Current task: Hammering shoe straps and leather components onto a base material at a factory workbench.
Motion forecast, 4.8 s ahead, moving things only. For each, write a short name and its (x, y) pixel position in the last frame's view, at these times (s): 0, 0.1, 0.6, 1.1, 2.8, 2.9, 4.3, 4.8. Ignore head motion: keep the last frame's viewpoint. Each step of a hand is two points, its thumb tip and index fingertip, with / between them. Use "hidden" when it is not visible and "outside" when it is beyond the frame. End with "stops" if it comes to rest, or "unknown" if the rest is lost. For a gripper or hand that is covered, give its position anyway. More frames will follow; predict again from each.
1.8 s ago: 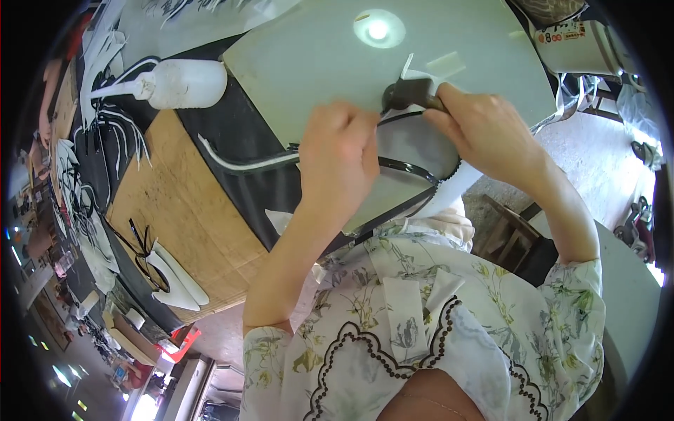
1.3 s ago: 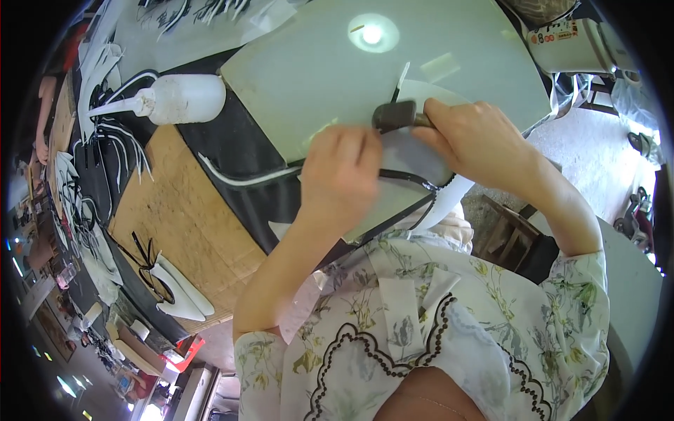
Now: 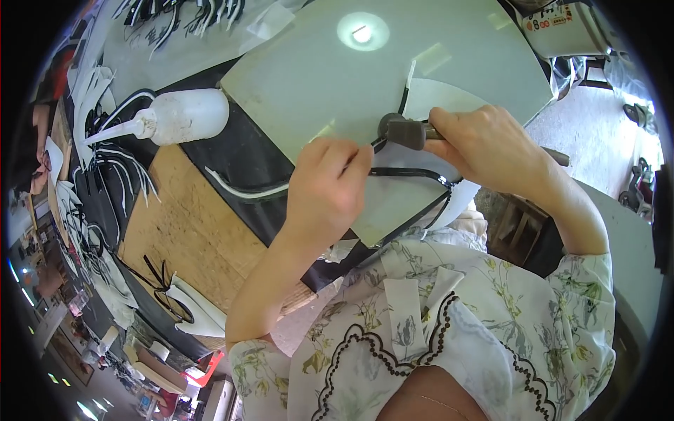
hammer with dark head and wooden handle: (414, 133) (414, 132) (407, 146) (406, 131) (399, 156) (395, 164) (448, 76) (453, 90)
white shoe upper with long black straps: (442, 181) (444, 182) (441, 184) (440, 181) (428, 111) (432, 111) (460, 160) (462, 155)
left hand: (358, 169)/(366, 149) (356, 173)/(366, 152) (351, 177)/(356, 157) (351, 182)/(358, 164) (338, 184)/(347, 165) (338, 184)/(347, 165) (355, 161)/(366, 150) (353, 160)/(351, 152)
right hand: (426, 147)/(453, 135) (426, 145)/(453, 132) (419, 157)/(448, 145) (416, 147)/(441, 132) (409, 170)/(432, 152) (409, 172)/(431, 155) (451, 91)/(470, 81) (459, 105)/(468, 94)

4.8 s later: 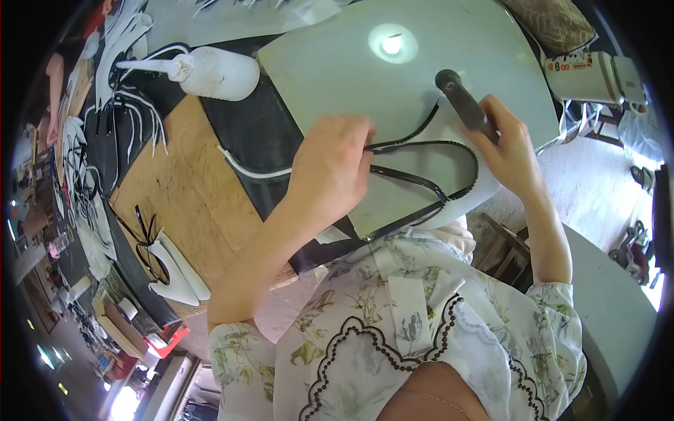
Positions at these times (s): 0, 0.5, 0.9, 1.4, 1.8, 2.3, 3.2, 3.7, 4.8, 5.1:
hammer with dark head and wooden handle: (469, 108) (489, 48) (429, 105) (421, 114) (414, 119) (407, 130) (402, 133) (394, 124) (372, 162) (362, 161)
white shoe upper with long black straps: (465, 168) (480, 113) (471, 83) (476, 85) (477, 86) (475, 87) (470, 87) (470, 87) (466, 94) (463, 95)
left hand: (364, 152)/(364, 143) (373, 136)/(376, 126) (371, 156)/(380, 139) (367, 151)/(378, 135) (360, 154)/(375, 137) (352, 161)/(369, 144) (346, 165)/(351, 152) (341, 164)/(345, 150) (330, 180)/(335, 164) (319, 189)/(325, 172)
right hand: (472, 124)/(482, 116) (485, 68)/(494, 58) (440, 122)/(463, 118) (430, 132)/(454, 127) (425, 135)/(450, 129) (418, 140)/(441, 134) (410, 150)/(435, 140) (397, 144)/(426, 136) (376, 170)/(406, 156) (375, 178)/(402, 165)

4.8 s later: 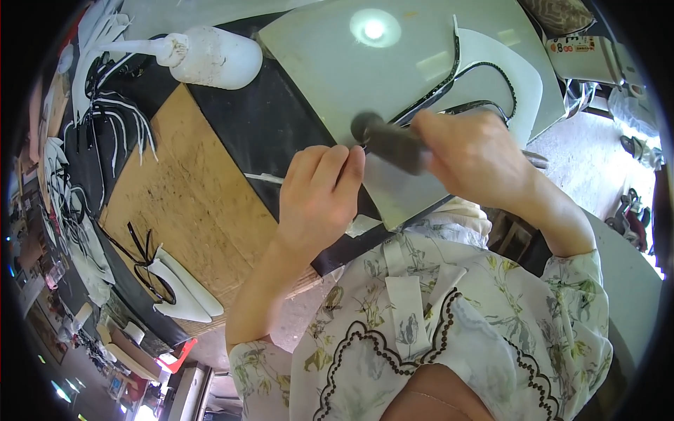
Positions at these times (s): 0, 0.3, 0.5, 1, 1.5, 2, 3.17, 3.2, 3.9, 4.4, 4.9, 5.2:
hammer with dark head and wooden handle: (400, 146) (388, 146) (381, 155) (496, 20) (469, 21) (457, 50) (406, 100) (406, 98) (417, 77) (415, 82) (416, 104) (418, 102)
white shoe upper with long black straps: (489, 74) (485, 75) (485, 78) (480, 92) (480, 89) (483, 126) (470, 18) (470, 16) (474, 17) stops
left hand: (349, 169)/(356, 152) (337, 181)/(344, 161) (334, 178)/(342, 159) (335, 167)/(334, 165) (341, 176)/(339, 181) (344, 172)/(341, 173) (375, 150)/(385, 129) (375, 151)/(386, 130) (374, 113)/(367, 117) (370, 110)/(366, 117) (370, 118)/(368, 116) (378, 122)/(374, 119)
right hand: (406, 154)/(435, 139) (403, 163)/(431, 148) (404, 166)/(421, 151) (478, 38)/(485, 36) (480, 35)/(489, 26) (458, 76)/(453, 70) (424, 106)/(442, 89) (424, 107)/(444, 90) (424, 96)/(445, 86) (424, 98)/(444, 88) (430, 118)/(451, 105) (432, 116)/(451, 103)

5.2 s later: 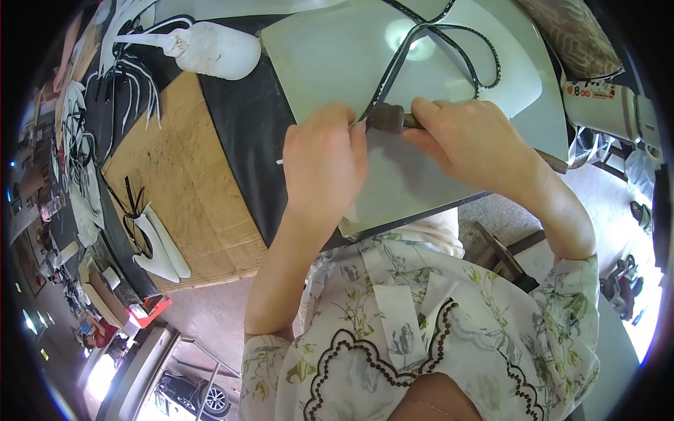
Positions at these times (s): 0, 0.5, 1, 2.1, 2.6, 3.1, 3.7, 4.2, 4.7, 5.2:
hammer with dark head and wooden handle: (397, 119) (398, 117) (392, 117) (388, 120) (386, 139) (377, 143) (385, 125) (382, 149) (365, 153) (462, 100)
white shoe upper with long black straps: (478, 40) (472, 36) (457, 30) (464, 41) (473, 50) (473, 54) (472, 78) (477, 81) (472, 81) (390, 83)
left hand: (355, 132)/(350, 128) (352, 137)/(355, 125) (349, 150)/(361, 133) (345, 160)/(351, 146) (336, 162)/(340, 149) (335, 170)/(341, 156) (326, 169)/(332, 154) (323, 171)/(333, 156) (314, 173)/(326, 160) (325, 163)/(321, 157)
right hand: (408, 135)/(433, 125) (409, 132)/(436, 120) (404, 125)/(430, 112) (394, 131)/(421, 120) (394, 149)/(422, 139) (405, 161)/(413, 144) (394, 144)/(405, 134) (395, 169)/(405, 153) (383, 169)/(395, 155) (411, 55)/(433, 68)

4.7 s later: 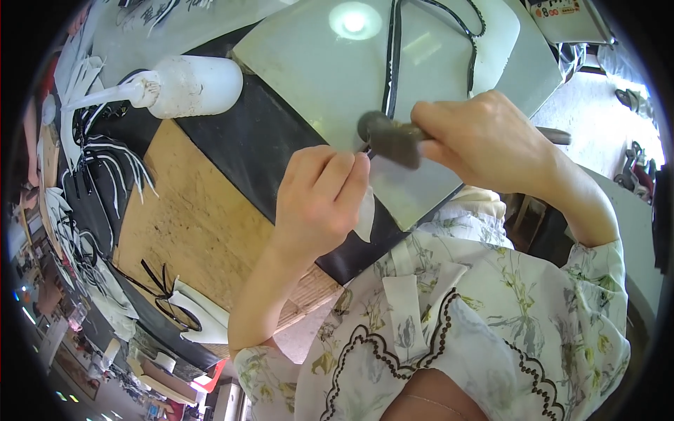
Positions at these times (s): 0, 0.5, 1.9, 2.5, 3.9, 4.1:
hammer with dark head and wooden handle: (400, 138) (467, 55) (420, 93) (414, 120) (403, 138) (401, 142)
white shoe upper with long black straps: (476, 34) (397, 59) (459, 23) stops
left hand: (351, 178)/(361, 159) (360, 163)/(356, 158) (376, 155)/(384, 139) (375, 161)/(381, 144) (360, 172)/(367, 163) (361, 175)/(366, 168)
right hand: (424, 147)/(432, 130) (403, 25)/(427, 32) (428, 117)/(453, 104) (427, 128)/(448, 111) (413, 146)/(434, 124) (412, 150)/(432, 128)

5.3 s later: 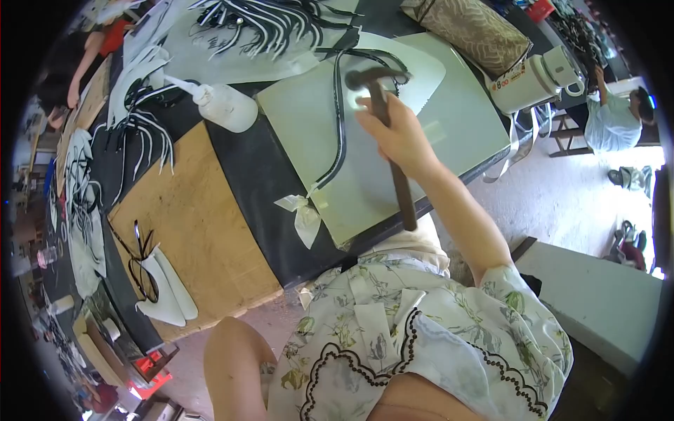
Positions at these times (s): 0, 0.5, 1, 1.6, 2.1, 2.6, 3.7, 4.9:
hammer with dark head and wooden handle: (382, 114) (482, 62) (346, 154) (352, 82) (325, 149) (424, 149) (390, 142) (389, 144)
white shoe upper with long black straps: (384, 58) (402, 111) (280, 343) (104, 272) (229, 257) (229, 242) (237, 214) (230, 217)
right hand: (347, 120)/(354, 116) (455, 94)/(448, 81) (360, 236)/(284, 253) (368, 126)/(332, 112) (349, 163)/(344, 157) (420, 160)/(432, 157) (397, 156)/(414, 153) (395, 156)/(413, 151)

